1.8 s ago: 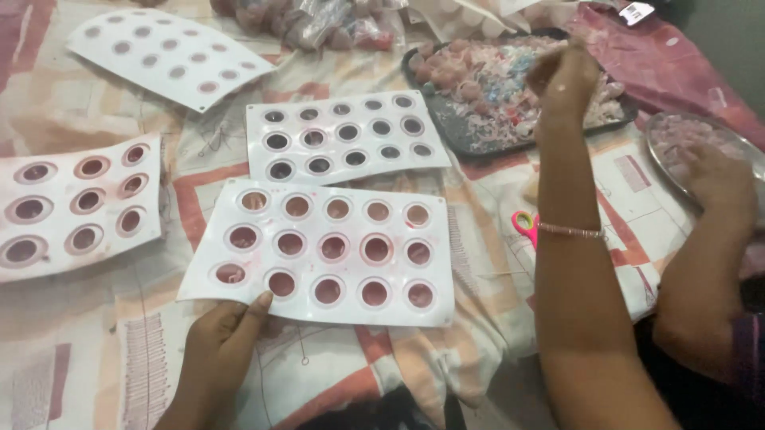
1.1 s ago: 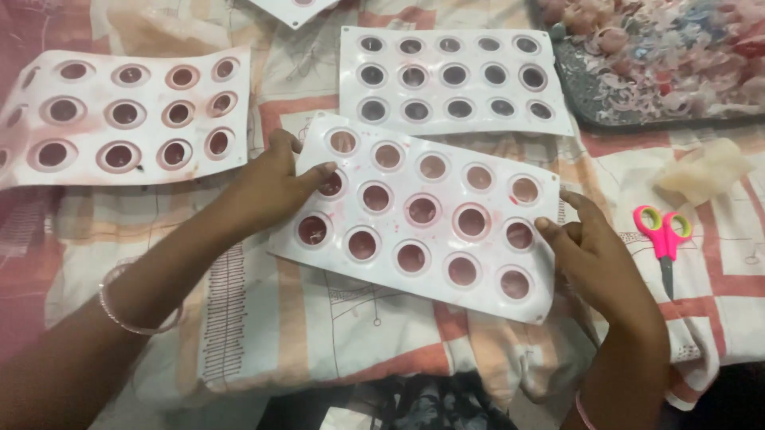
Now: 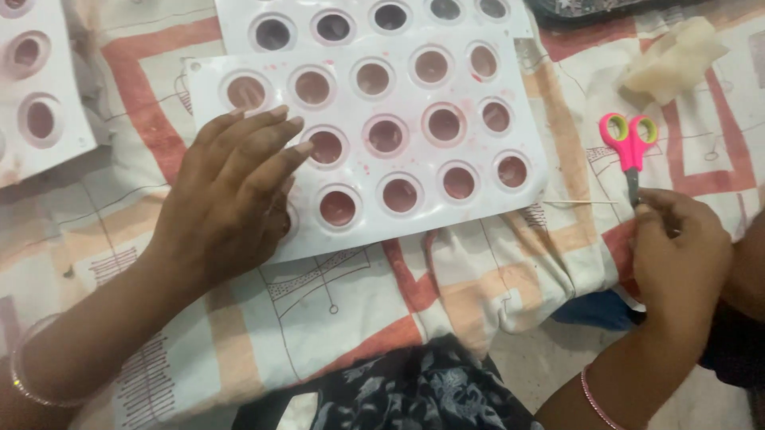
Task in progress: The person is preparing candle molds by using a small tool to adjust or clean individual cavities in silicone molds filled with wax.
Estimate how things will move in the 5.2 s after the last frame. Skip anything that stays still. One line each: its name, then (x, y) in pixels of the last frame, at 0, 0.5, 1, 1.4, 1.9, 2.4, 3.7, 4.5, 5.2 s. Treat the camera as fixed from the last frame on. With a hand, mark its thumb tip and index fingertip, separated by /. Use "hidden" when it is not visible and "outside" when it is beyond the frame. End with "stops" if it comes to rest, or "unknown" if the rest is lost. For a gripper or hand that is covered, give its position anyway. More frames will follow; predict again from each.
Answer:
wooden toothpick: (588, 202) (547, 147) (492, 76) (515, 94) (491, 102) (477, 85) (491, 89) (508, 95) (510, 111)
left hand: (280, 184)/(305, 152) (349, 280)/(342, 236) (494, 323)/(510, 287) (488, 276)/(494, 245) (485, 258)/(486, 249) (486, 263)/(487, 252) stops
right hand: (649, 213)/(648, 200) (629, 230)/(632, 210) (517, 80)/(506, 75) (511, 106)/(515, 105) (497, 114)/(493, 108) (498, 94)/(481, 89) (492, 85)/(485, 112) (512, 95)/(498, 103) (523, 113)/(511, 108)

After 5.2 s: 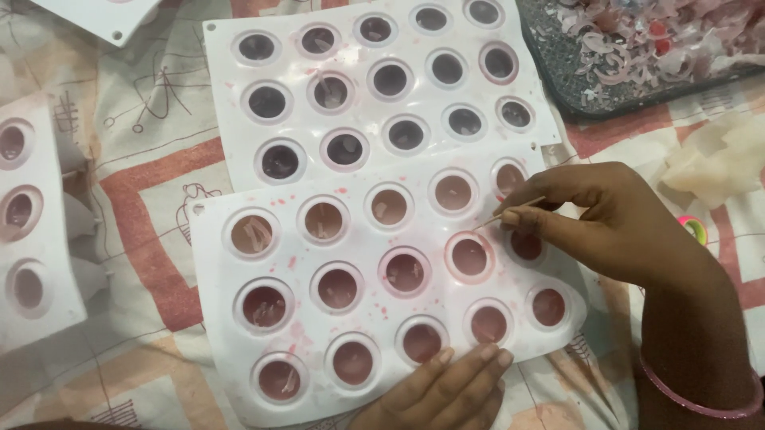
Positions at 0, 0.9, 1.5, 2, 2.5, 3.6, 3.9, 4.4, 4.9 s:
wooden toothpick: (507, 214) (501, 214) (490, 207) (491, 216) (482, 216) (489, 233) (488, 229) (513, 189) (502, 202)
left hand: (482, 395)/(488, 380) (479, 399)/(490, 376) (477, 405)/(490, 372) stops
right hand: (521, 219)/(508, 209) (525, 218)/(505, 210) (519, 224)/(501, 210) (509, 222)/(497, 209) (501, 220)/(488, 216) (495, 242)/(484, 250) (493, 238)/(490, 247) (509, 207)/(510, 219) (499, 213)/(495, 215)

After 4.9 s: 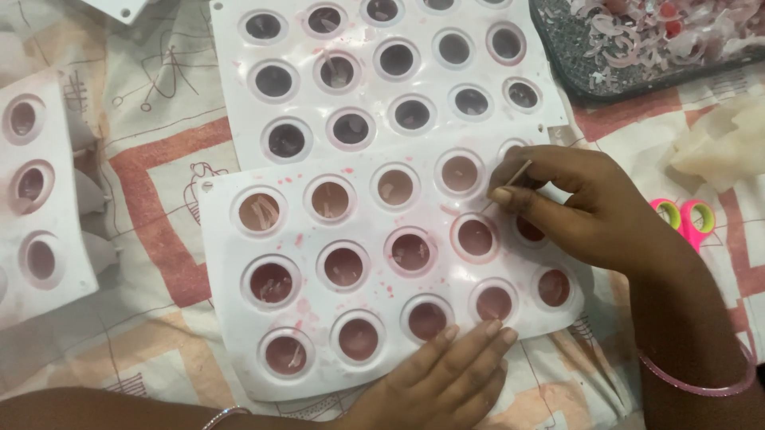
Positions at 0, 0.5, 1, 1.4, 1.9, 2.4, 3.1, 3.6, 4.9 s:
wooden toothpick: (506, 188) (501, 185) (509, 183) (506, 188) (511, 186) (513, 183) (519, 176) (517, 182) (525, 194)
left hand: (478, 394)/(491, 359) (481, 398)/(492, 356) (481, 399)/(492, 356) (481, 397)/(491, 354) (483, 400)/(493, 357) (479, 399)/(492, 355) (483, 405)/(492, 360) (480, 407)/(491, 358) (482, 415)/(494, 357)
right hand: (502, 199)/(498, 201) (500, 196)/(491, 187) (503, 190)/(501, 198) (497, 199)/(500, 210) (504, 198)/(517, 209) (507, 192)/(508, 208) (515, 189)/(511, 197) (513, 191)/(518, 209) (522, 205)/(504, 205)

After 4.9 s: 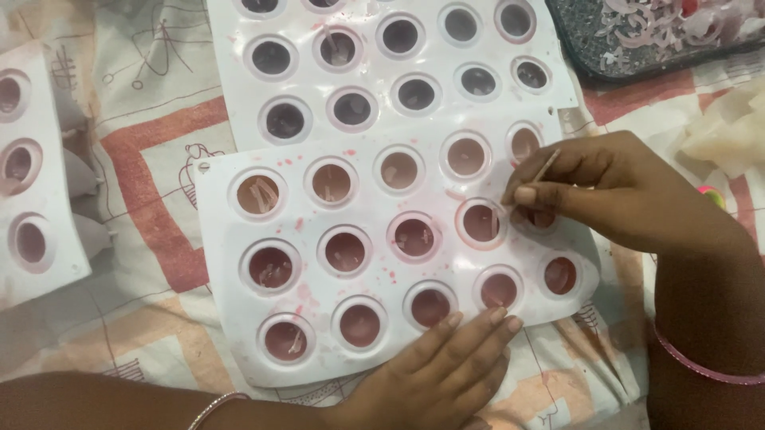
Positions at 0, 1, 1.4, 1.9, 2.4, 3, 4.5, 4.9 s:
wooden toothpick: (532, 182) (521, 228) (498, 215) (512, 234) (496, 235) (550, 168) (497, 178) (501, 182)
left hand: (484, 403)/(497, 346) (487, 402)/(497, 346) (494, 418)/(497, 343) (481, 392)/(492, 347) (482, 394)/(494, 348) (483, 399)/(494, 345) (475, 411)/(487, 340) (476, 403)/(487, 339)
right hand: (529, 192)/(510, 193) (531, 232)/(507, 227) (516, 222)/(489, 218) (516, 240)/(498, 237) (503, 242)/(487, 234) (544, 176)/(538, 171) (492, 228)/(481, 209) (494, 223)/(478, 207)

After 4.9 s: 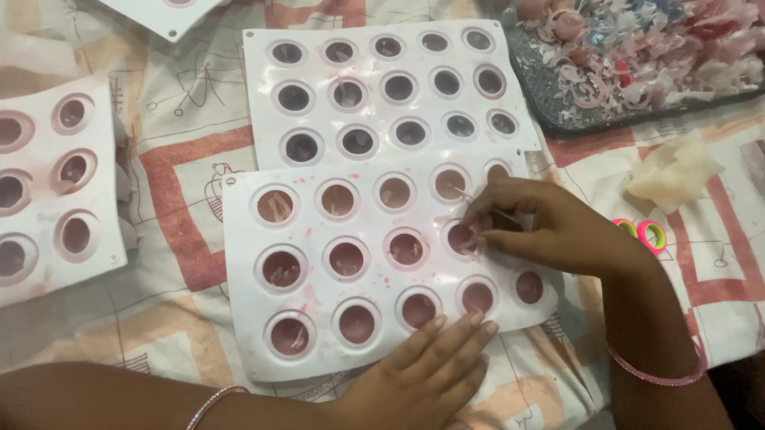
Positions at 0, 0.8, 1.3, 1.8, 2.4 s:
wooden toothpick: (486, 205) hidden hidden (477, 176) (625, 109)
right hand: (481, 241)/(467, 227) (535, 174)/(517, 177) (536, 188)/(523, 184) (462, 210)/(457, 196) (589, 99)/(592, 102)

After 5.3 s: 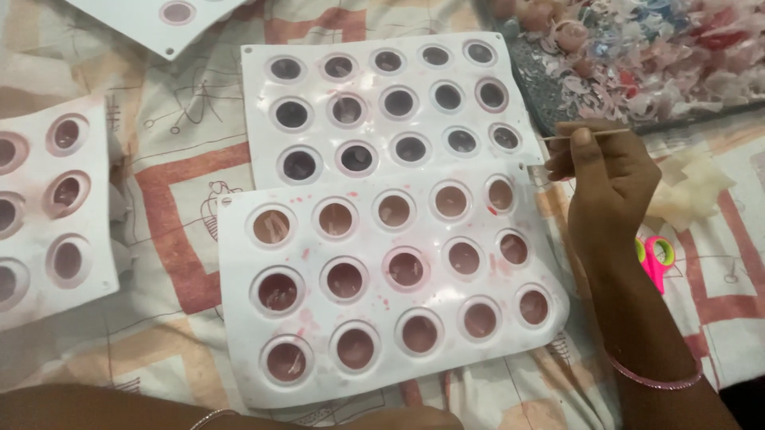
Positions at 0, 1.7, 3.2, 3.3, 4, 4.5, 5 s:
white silicone mold with red and tan wax: (405, 269) (405, 269) (402, 270) (399, 272) (384, 294) (379, 288) (376, 289)
right hand: (582, 133)/(566, 134) (548, 146)/(536, 171) (579, 313)/(567, 311) (593, 318)/(578, 316) (553, 408)/(529, 367) (511, 407)/(530, 358) (503, 415)/(535, 365)

